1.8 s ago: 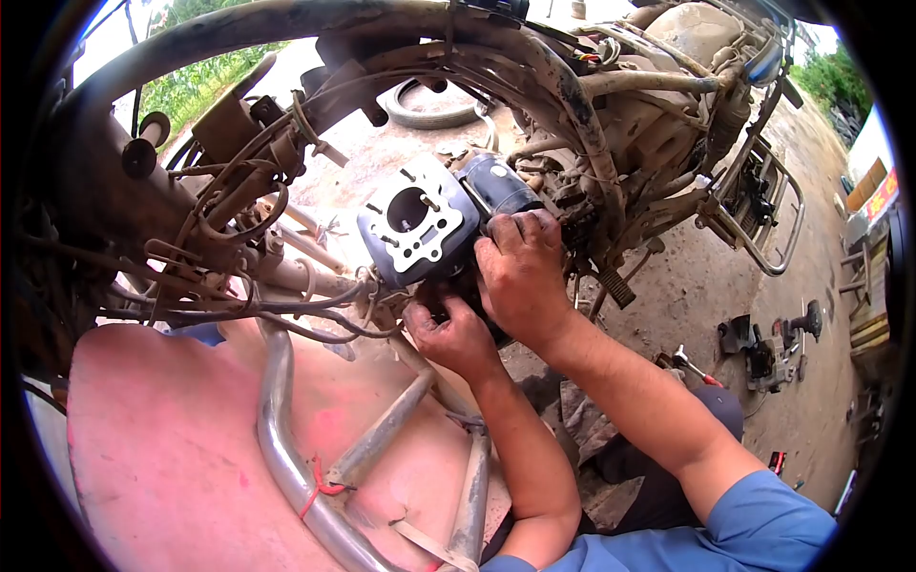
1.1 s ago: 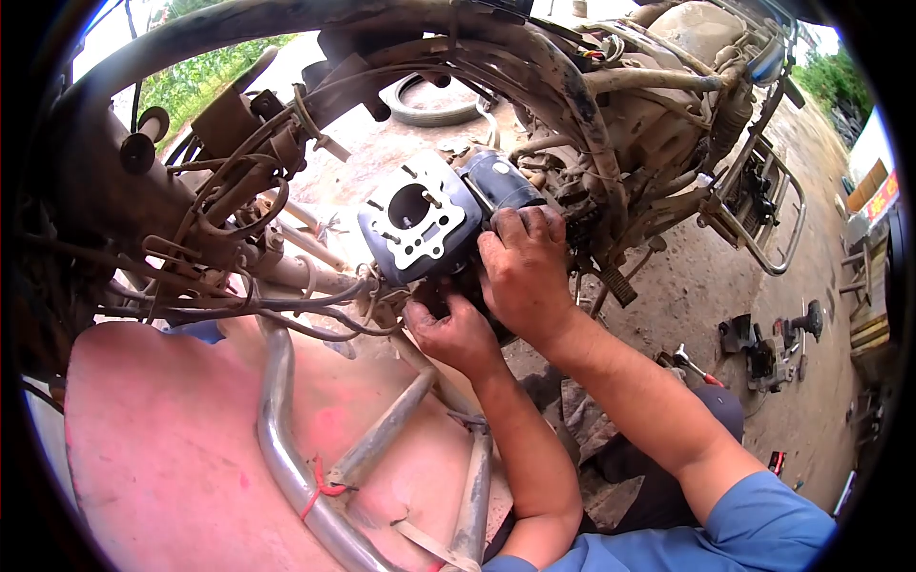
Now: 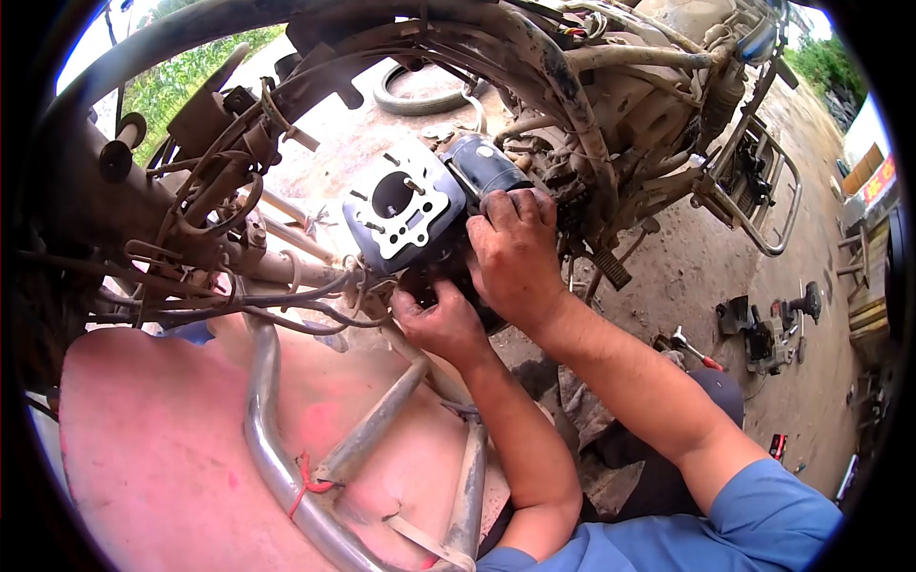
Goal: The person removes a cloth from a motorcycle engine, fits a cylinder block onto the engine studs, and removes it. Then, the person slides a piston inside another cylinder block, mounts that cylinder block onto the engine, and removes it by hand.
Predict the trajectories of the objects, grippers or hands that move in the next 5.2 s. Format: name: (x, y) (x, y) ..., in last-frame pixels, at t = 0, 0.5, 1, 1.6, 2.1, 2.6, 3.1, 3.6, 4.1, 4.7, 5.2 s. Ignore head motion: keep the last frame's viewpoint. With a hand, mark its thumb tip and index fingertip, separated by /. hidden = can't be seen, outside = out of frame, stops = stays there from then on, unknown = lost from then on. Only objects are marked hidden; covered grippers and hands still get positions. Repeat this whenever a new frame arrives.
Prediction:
black cylinder block with silver face: (402, 207) (402, 207) (402, 207) (402, 207) (402, 207) (402, 207) (402, 207) (402, 207) (404, 212) (392, 200) (384, 192)
left hand: (429, 271)/(419, 270) (426, 271)/(415, 272) (428, 269)/(418, 275) (428, 266)/(418, 270) (434, 297)/(427, 295) (457, 191)/(367, 218) (462, 165)/(379, 184) (402, 143)/(366, 179) (363, 240)/(368, 241) (386, 256)/(372, 245) (365, 257)/(342, 243)
right hand: (478, 238)/(481, 237) (479, 244)/(478, 237) (498, 227)/(504, 206) (604, 286)/(596, 293) (621, 276)/(602, 286) (651, 239)/(637, 249) (691, 216)/(681, 218) (681, 222)/(672, 219) (421, 137)/(429, 143) (393, 130)/(402, 132) (382, 117)/(382, 125)

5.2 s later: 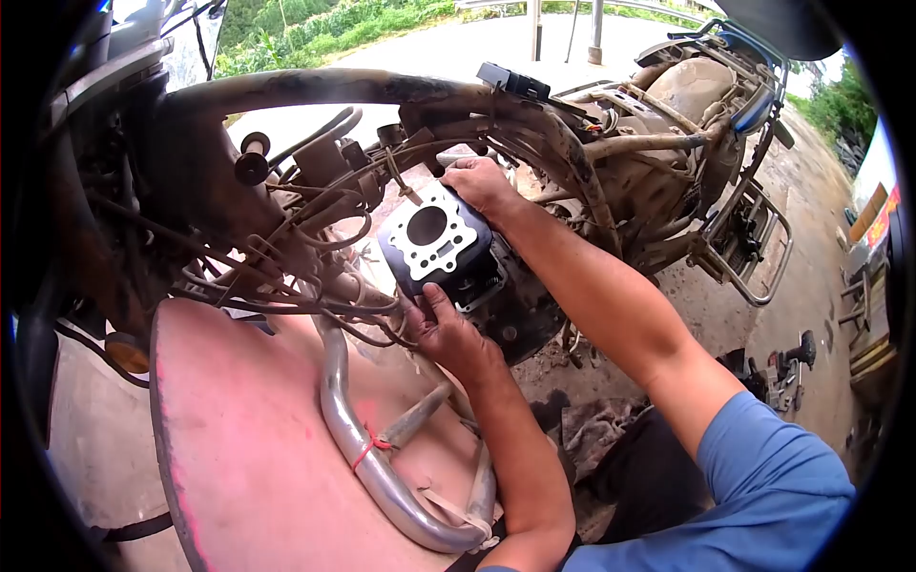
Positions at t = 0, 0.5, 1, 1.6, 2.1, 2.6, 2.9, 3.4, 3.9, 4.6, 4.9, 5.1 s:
black cylinder block with silver face: (435, 239) (421, 219) (531, 297) (803, 438) (723, 529) (723, 529) (735, 517) (728, 511) stops
left hand: (423, 286)/(403, 274) (406, 262)/(373, 245) (533, 339)/(482, 305) (807, 462)/(831, 445) (702, 563)/(708, 561) (718, 538)/(729, 533) (726, 524)/(738, 520) (722, 520)/(734, 513) (718, 514)/(730, 503) (759, 463)/(774, 443) (741, 456)/(752, 435) (745, 453)/(754, 431)
right hand: (440, 177)/(438, 184) (435, 145)/(417, 150) (589, 240)/(569, 233) (780, 430)/(749, 440) (739, 535)/(721, 533) (732, 532)/(728, 527) (741, 523)/(735, 520) (732, 519)/(719, 525) (695, 527)/(697, 522) (706, 483)/(745, 453) (704, 477)/(736, 440) (714, 466)/(739, 437)

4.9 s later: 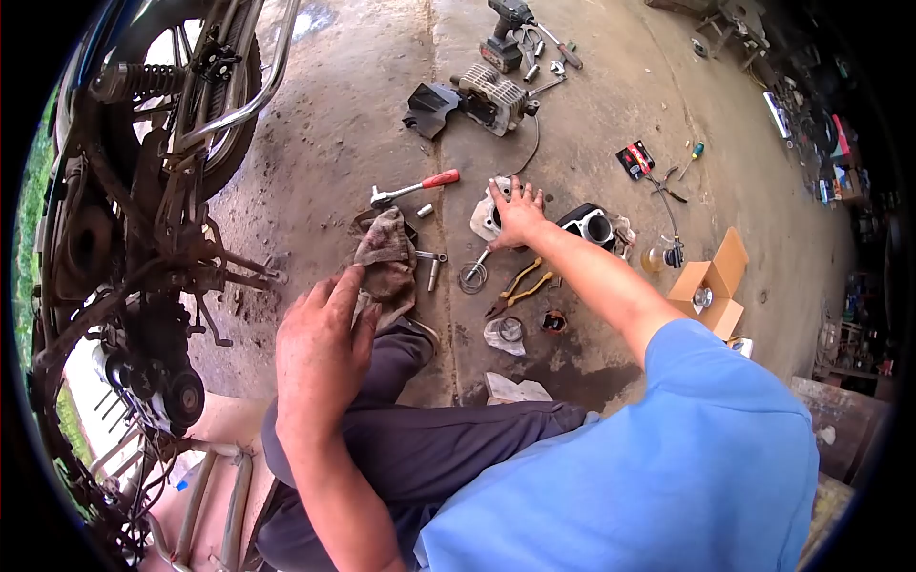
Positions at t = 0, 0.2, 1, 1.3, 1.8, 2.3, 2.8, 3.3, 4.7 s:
worn grey finned cylinder block: (495, 213) (502, 210) (260, 272) (169, 422) (160, 437) (105, 467) (97, 465) (103, 455) (121, 409)
left hand: (368, 313)/(357, 270) (361, 311)/(346, 270) (160, 482)/(126, 464) (170, 484)/(147, 472) (166, 475)/(157, 464) (230, 423)/(227, 421) (194, 423)/(194, 419) (186, 428)/(187, 425) (162, 475)/(124, 476)
right hand: (494, 249)/(494, 179) (491, 231)/(499, 169) (342, 234)/(203, 187) (135, 486)/(109, 383) (135, 499)/(116, 409) (121, 523)/(67, 431) (127, 482)/(77, 465) (132, 472)/(81, 456) (90, 381)/(95, 394)

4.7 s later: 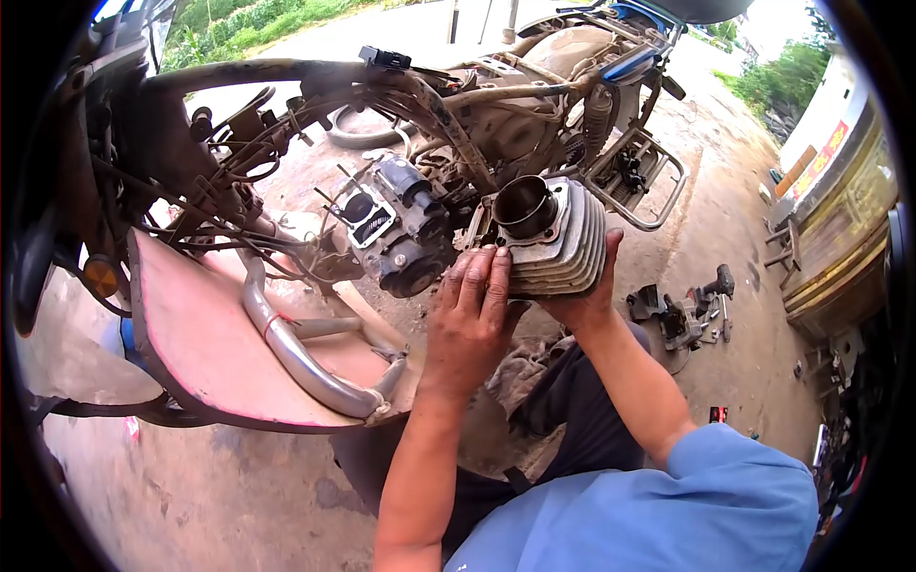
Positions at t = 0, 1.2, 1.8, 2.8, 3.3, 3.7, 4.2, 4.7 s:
worn grey finned cylinder block: (541, 237) (469, 205) (525, 213) (541, 241) (526, 240) (524, 239) (519, 243) (519, 235)
left hand: (516, 295)/(499, 248) (509, 232)/(446, 208) (480, 254)/(473, 240) (490, 284)/(487, 263) (474, 277)/(478, 256) (476, 276)/(478, 261) (476, 276)/(473, 261) (482, 273)/(475, 253)
right hand: (621, 225)/(538, 204) (517, 208)/(456, 207) (589, 205)/(502, 186) (543, 213)/(492, 205) (540, 218)/(492, 205) (546, 232)/(503, 214) (562, 227)/(494, 220) (514, 238)/(477, 230)

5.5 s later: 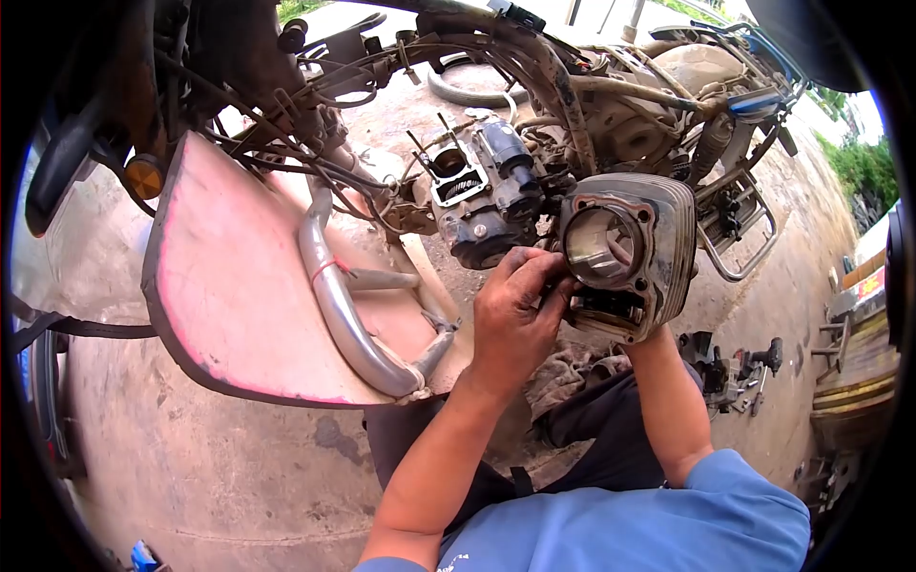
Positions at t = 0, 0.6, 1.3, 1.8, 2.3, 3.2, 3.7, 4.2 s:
worn grey finned cylinder block: (627, 256) (621, 257) (623, 256) (618, 253) (631, 249) (652, 260) (680, 269) (683, 264)
left hand: (558, 281)/(567, 259) (563, 278)/(564, 264) (558, 285)/(560, 268) (558, 269)/(558, 260) (577, 284)/(604, 262) (630, 308)/(655, 284) (659, 317)/(691, 292) (659, 307)/(686, 268)
right hand: (641, 250)/(604, 228) (689, 264)/(630, 223) (710, 271)/(643, 222) (691, 264)/(617, 230) (694, 273)/(621, 228) (692, 269)/(622, 242) (706, 271)/(637, 245) (712, 273)/(638, 245)

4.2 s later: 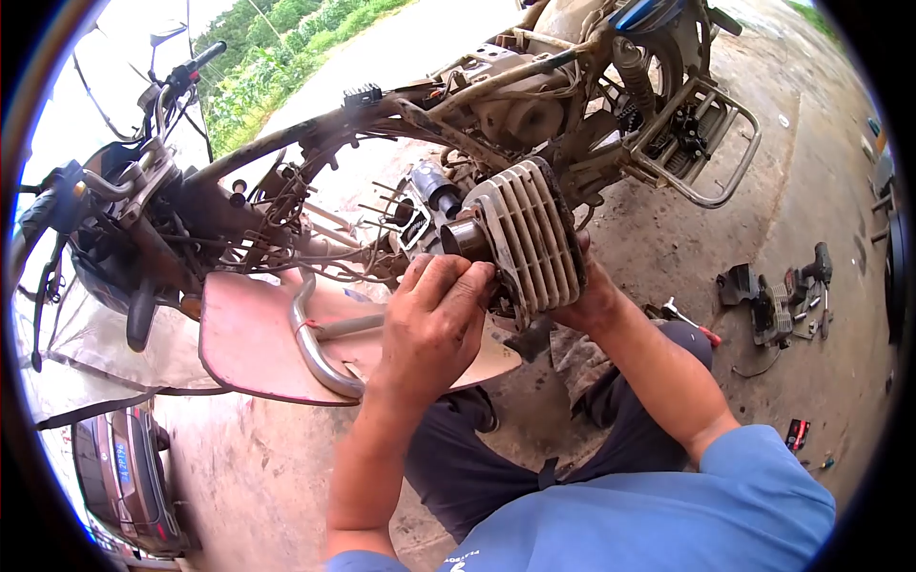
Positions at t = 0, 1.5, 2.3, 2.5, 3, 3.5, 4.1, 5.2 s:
worn grey finned cylinder block: (521, 242) (369, 210) (349, 197) (353, 192) (339, 184) (346, 186) stops
left hand: (479, 295)/(480, 255) (333, 254)/(360, 237) (315, 228)/(336, 219) (315, 223)/(335, 215) (309, 230)/(325, 224) stops
right hand: (583, 231)/(499, 237) (409, 252)/(417, 226) (376, 225)/(384, 203) (374, 215)/(386, 196) (352, 215)/(378, 192) (365, 218)/(385, 200) (373, 219)/(395, 204) (367, 235)/(403, 208)

